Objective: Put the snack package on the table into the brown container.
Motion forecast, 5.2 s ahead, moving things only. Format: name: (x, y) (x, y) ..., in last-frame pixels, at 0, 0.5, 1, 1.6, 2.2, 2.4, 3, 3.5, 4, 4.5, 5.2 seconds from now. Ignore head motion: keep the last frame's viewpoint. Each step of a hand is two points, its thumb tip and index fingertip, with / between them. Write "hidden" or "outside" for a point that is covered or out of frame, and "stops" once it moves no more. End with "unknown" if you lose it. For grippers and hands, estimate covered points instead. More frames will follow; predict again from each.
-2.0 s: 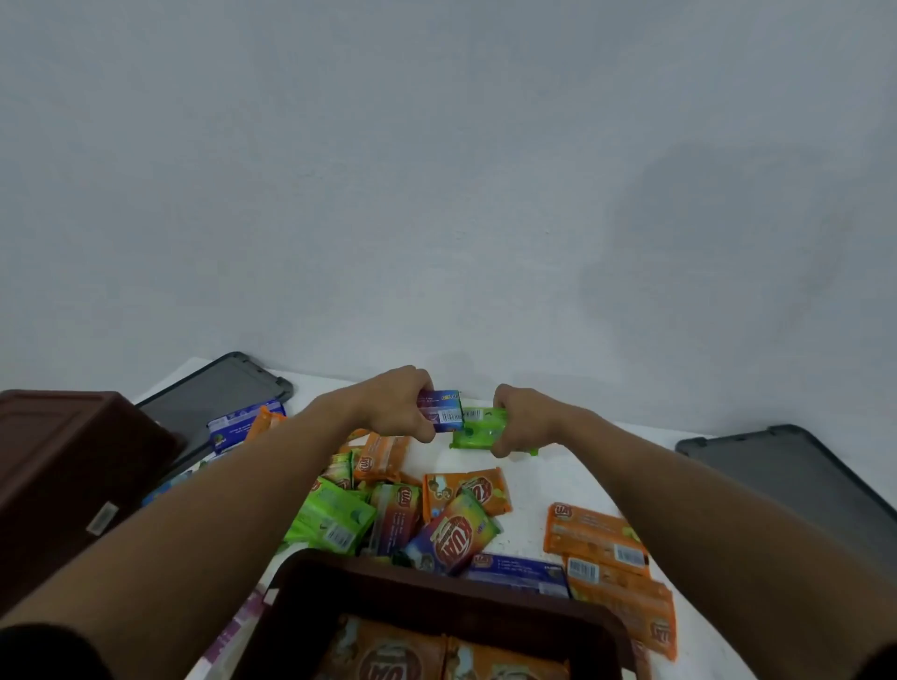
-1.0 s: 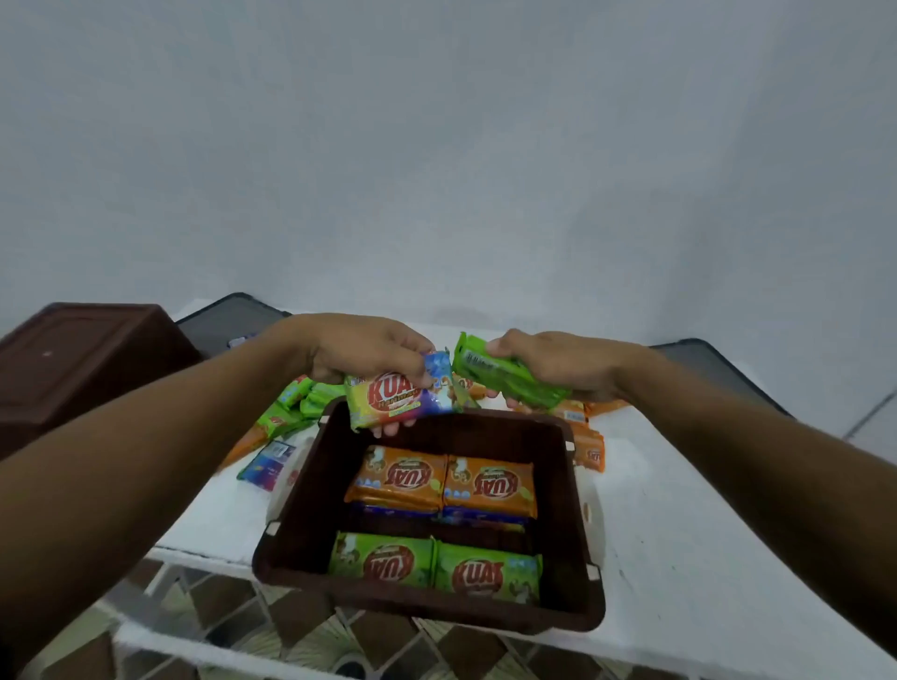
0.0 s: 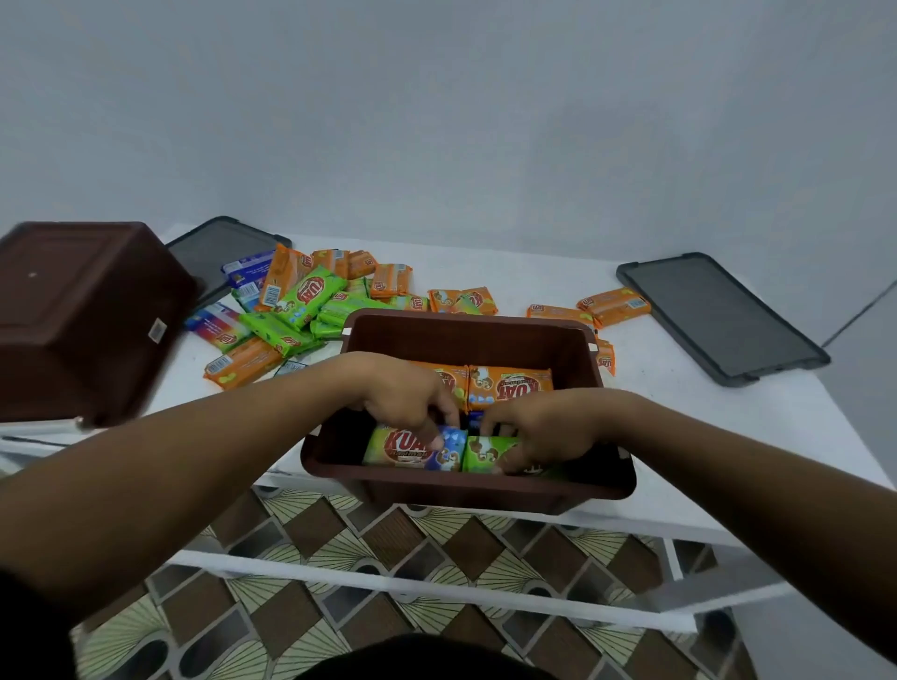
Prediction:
green snack packet: (310, 294) (310, 294) (310, 294) (310, 294) (310, 294) (309, 291) (305, 284) (355, 268) (422, 359) (429, 386) (430, 377)
green snack packet: (350, 307) (350, 307) (350, 307) (350, 307) (350, 307) (338, 303) (355, 285) (428, 258) (514, 361) (508, 383) (505, 381)
left hand: (445, 443)/(453, 433) (422, 444)/(443, 433) (432, 386)/(442, 385) (380, 311)/(378, 309) (292, 290)/(290, 289) (306, 299)/(299, 286) (313, 301)/(303, 275) (339, 292)/(348, 267) (404, 384)/(406, 369) (405, 404)/(410, 393) (413, 389)/(434, 367)
right hand: (495, 466)/(482, 440) (494, 457)/(498, 457) (483, 411)/(467, 389) (404, 314)/(402, 315) (336, 296)/(340, 287) (333, 326)/(348, 297) (350, 280)/(364, 285) (407, 292)/(422, 246) (505, 414)/(521, 358) (507, 422)/(511, 375) (499, 401)/(489, 358)

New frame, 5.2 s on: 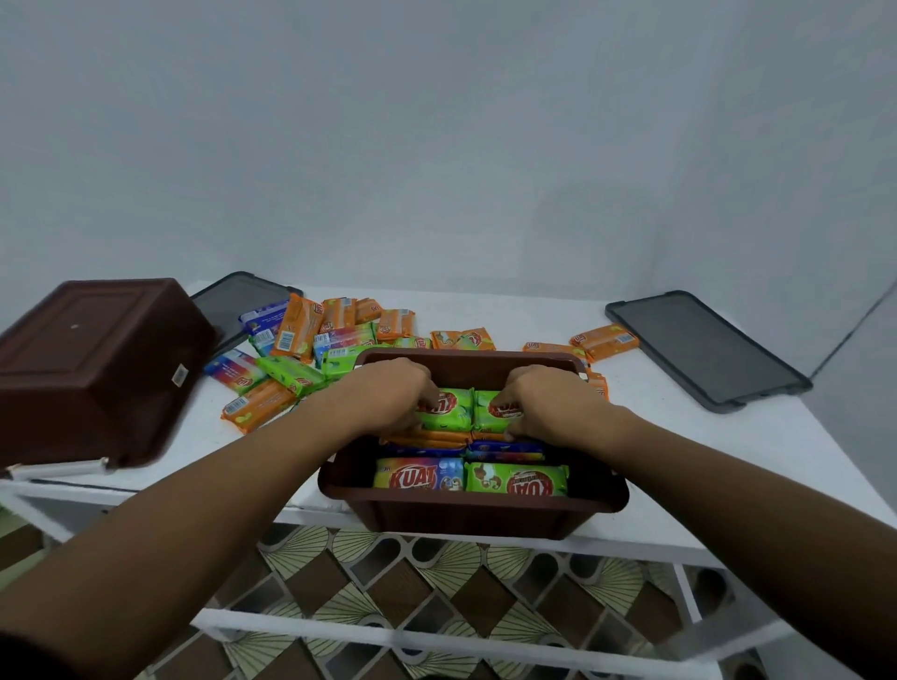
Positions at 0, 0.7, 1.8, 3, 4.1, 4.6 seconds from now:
rainbow snack packet: hidden hidden (464, 352) (435, 328) (416, 351) (420, 449)
orange snack packet: (462, 339) (462, 339) (462, 339) (464, 345) (508, 358) (519, 452)
left hand: (419, 421)/(438, 400) (434, 348)/(428, 352) (448, 336)/(446, 335) (435, 308)/(432, 314) (431, 374)/(436, 349) (432, 477)/(439, 450)
right hand: (499, 429)/(489, 390) (497, 364)/(496, 366) (488, 323)/(478, 313) (472, 356)/(467, 337) (496, 380)/(492, 355) (507, 476)/(496, 428)

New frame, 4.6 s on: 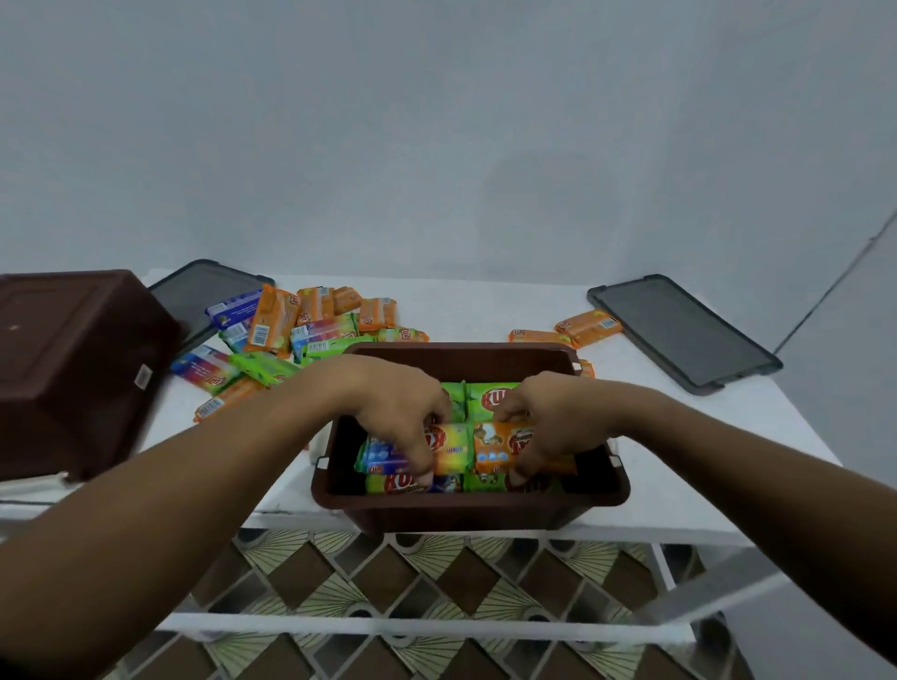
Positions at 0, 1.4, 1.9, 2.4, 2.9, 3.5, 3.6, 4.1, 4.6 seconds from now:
rainbow snack packet: (416, 449) (419, 484) stops
orange snack packet: (519, 447) (522, 475) stops
orange snack packet: (540, 338) (540, 338) (540, 338) (540, 338) (540, 338) (539, 339) (538, 332) (512, 290) (460, 326)
orange snack packet: (589, 328) (589, 328) (589, 328) (589, 328) (587, 329) (577, 338) (574, 330) (589, 302) (538, 331)
left hand: (432, 478)/(436, 449) (452, 341)/(455, 345) (497, 302)/(489, 307) (556, 284)/(561, 289) (549, 331)/(550, 324) (544, 342)/(538, 328) (545, 335)/(542, 322) (547, 269)/(531, 293) (474, 343)/(477, 323)
right hand: (508, 473)/(493, 423) (492, 375)/(492, 381) (533, 321)/(535, 327) (618, 295)/(612, 298) (603, 321)/(586, 319) (588, 347)/(566, 327) (583, 340)/(564, 325) (573, 283)/(574, 291) (516, 359)/(510, 314)

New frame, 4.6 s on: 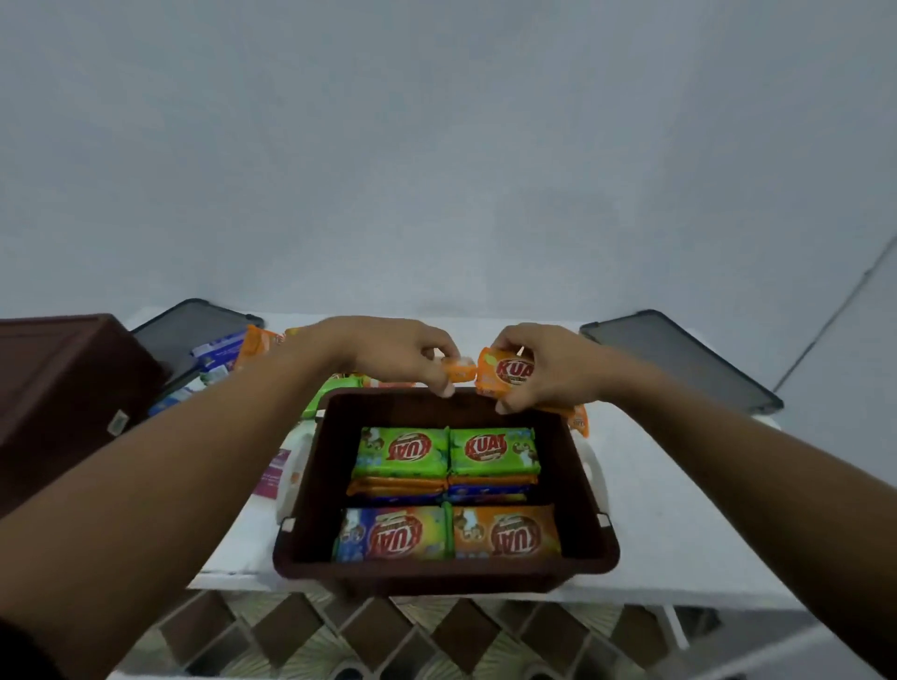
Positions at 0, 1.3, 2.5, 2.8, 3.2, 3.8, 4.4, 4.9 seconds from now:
orange snack packet: (442, 370) (417, 445) stops
orange snack packet: (521, 376) (489, 442) stops
blue snack packet: hidden hidden hidden hidden hidden (498, 400) (501, 340) (448, 347)
orange snack packet: (577, 419) (577, 419) (577, 419) (577, 419) (568, 419) (557, 414) (554, 382) (551, 333)
left hand: (454, 390)/(458, 367) (428, 472)/(426, 418) (514, 356)/(512, 356) (531, 382)/(530, 388) (558, 415)/(540, 401) (495, 404)/(480, 400) (500, 352)/(495, 352) (469, 348)/(469, 350)
right hand: (498, 407)/(492, 358) (479, 473)/(462, 426) (582, 374)/(576, 374) (572, 402)/(557, 392) (562, 423)/(551, 402) (549, 426)/(533, 392) (543, 383)/(531, 375) (533, 324)/(507, 332)

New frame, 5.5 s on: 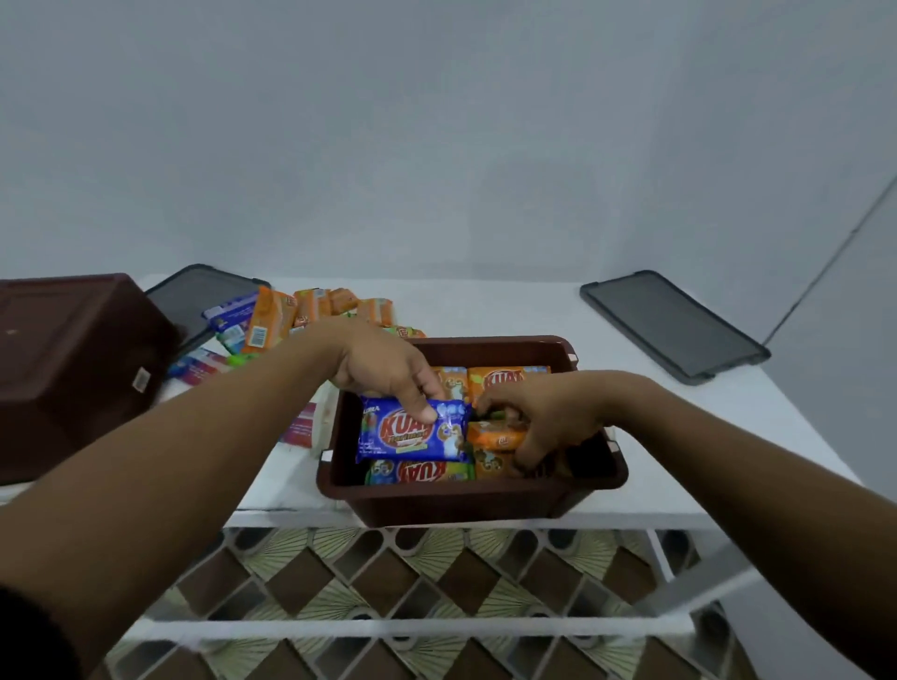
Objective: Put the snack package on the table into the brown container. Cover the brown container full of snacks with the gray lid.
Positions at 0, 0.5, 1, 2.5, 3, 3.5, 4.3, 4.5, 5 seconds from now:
blue snack packet: (412, 429) (412, 450) (414, 461) stops
orange snack packet: (510, 436) (514, 453) stops
gray plastic lid: (673, 325) (673, 325) (673, 325) (673, 325) (673, 325) (677, 334) (614, 284) (577, 275) (479, 305)
left hand: (430, 416)/(440, 427) (436, 434)/(436, 437) (427, 477)/(443, 459) (626, 275)/(621, 283) (647, 275)/(650, 278) (628, 287)/(608, 282) (551, 221)/(543, 225) (502, 215)/(495, 222) (340, 289)/(348, 283)
right hand: (515, 468)/(478, 414) (502, 471)/(483, 436) (493, 476)/(497, 464) (682, 321)/(687, 331) (742, 353)/(742, 354) (748, 363)/(742, 360) (708, 314)/(702, 312) (684, 294)/(671, 290) (617, 296)/(600, 284)

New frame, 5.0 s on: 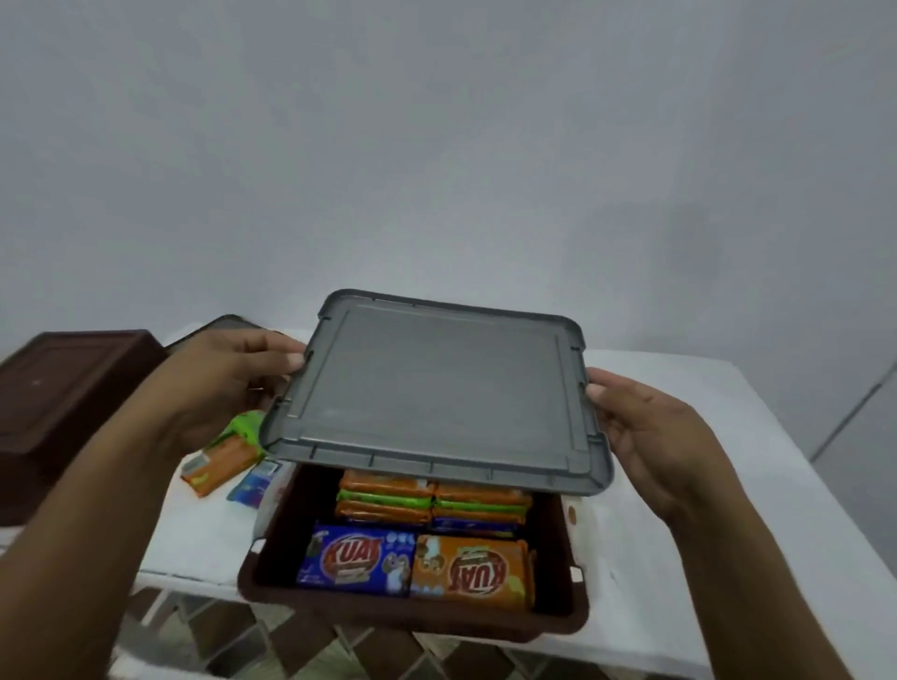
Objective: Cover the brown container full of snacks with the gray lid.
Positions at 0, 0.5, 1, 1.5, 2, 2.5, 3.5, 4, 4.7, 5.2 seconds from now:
gray plastic lid: (442, 390) (408, 359) (415, 505) (417, 510) (414, 512) (413, 511) (415, 514) (416, 513) (413, 509) (451, 390)
brown plastic container: (418, 547) (418, 547) (418, 547) (418, 547) (418, 547) (418, 547) (418, 547) (418, 547) (418, 599) (449, 477)
left hand: (296, 368)/(308, 361) (234, 379)/(238, 369) (296, 461)/(296, 431) (296, 454)/(299, 433) (300, 458)/(298, 451) (298, 460)/(294, 449) (299, 495)/(307, 484) (302, 469)/(292, 472) (303, 442)/(313, 463) (336, 324)/(346, 352)
right hand: (595, 391)/(581, 374) (595, 409)/(587, 390) (567, 504)/(577, 467) (568, 514)/(589, 481) (568, 513)/(559, 526) (563, 500)/(563, 504) (545, 496)/(542, 516) (544, 494)/(544, 516) (544, 468)/(528, 505) (586, 362)/(574, 397)

